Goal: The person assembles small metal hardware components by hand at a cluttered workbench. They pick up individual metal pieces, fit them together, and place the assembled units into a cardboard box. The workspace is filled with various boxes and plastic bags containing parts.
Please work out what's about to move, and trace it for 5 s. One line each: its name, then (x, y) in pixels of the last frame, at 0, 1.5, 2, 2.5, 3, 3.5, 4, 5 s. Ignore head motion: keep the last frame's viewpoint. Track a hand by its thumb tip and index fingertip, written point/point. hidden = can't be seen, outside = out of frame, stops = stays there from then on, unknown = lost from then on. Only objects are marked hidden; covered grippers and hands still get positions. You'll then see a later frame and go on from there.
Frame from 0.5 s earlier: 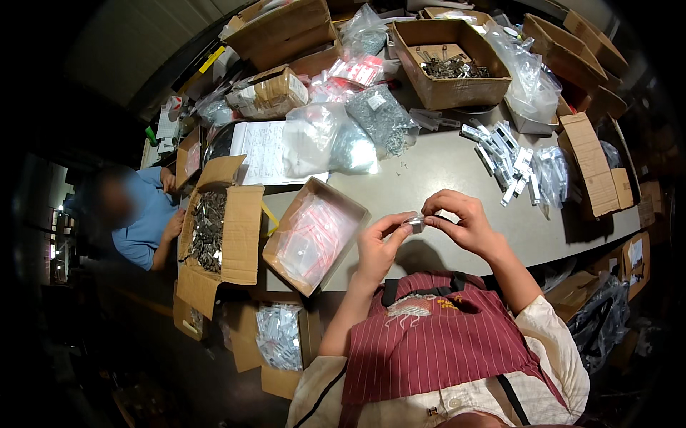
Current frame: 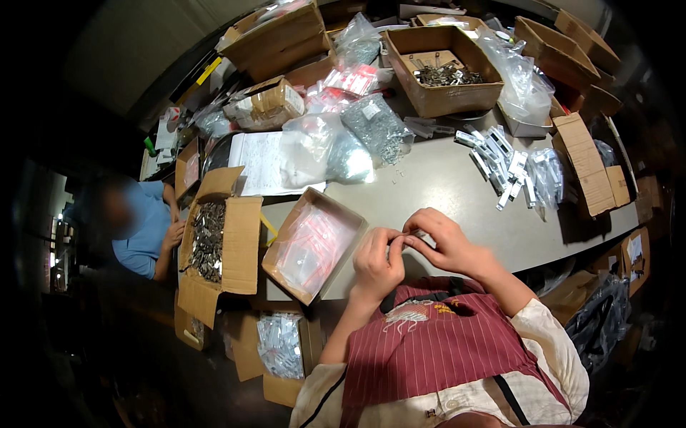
small clear zip bag: hidden hidden (300, 240) (385, 247) (385, 240) (388, 259) (391, 256) (401, 230)
left hand: (397, 237)/(396, 238) (310, 243)/(309, 244) (312, 234)/(304, 235) (366, 234)/(388, 238) (381, 241)/(380, 231) (374, 241)/(371, 242) (378, 244)/(377, 244) (406, 239)/(401, 224)
right hand: (412, 242)/(410, 232) (420, 234)/(418, 232) (397, 228)/(394, 215) (393, 232)/(389, 230) (408, 233)/(396, 225) (401, 258)/(388, 241) (403, 252)/(393, 237) (412, 217)/(402, 206)

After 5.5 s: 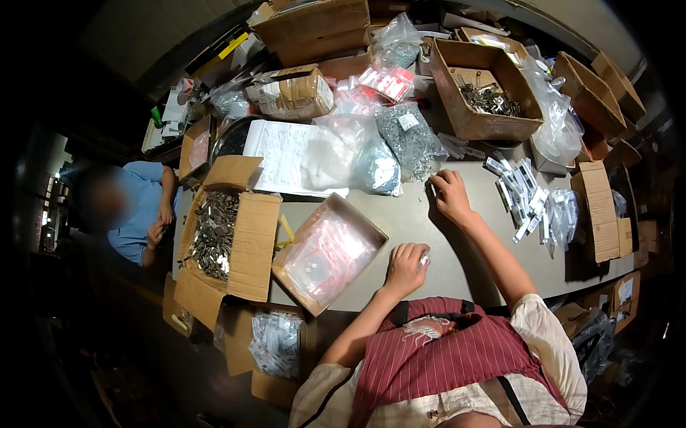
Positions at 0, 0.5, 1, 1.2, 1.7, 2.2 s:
small clear zip bag: (423, 259) (422, 257) (420, 256) (428, 249) (433, 250) (437, 252)
left hand: (425, 262)/(426, 250) (423, 260)/(425, 251) (422, 256)/(424, 247) (430, 253)/(431, 242) (435, 254)/(436, 243) (444, 258)/(444, 247)
right hand: (439, 192)/(430, 178) (422, 210)/(416, 202) (455, 250)/(452, 242) (454, 248)/(453, 241) (454, 250)/(456, 238) (461, 250)/(466, 242)

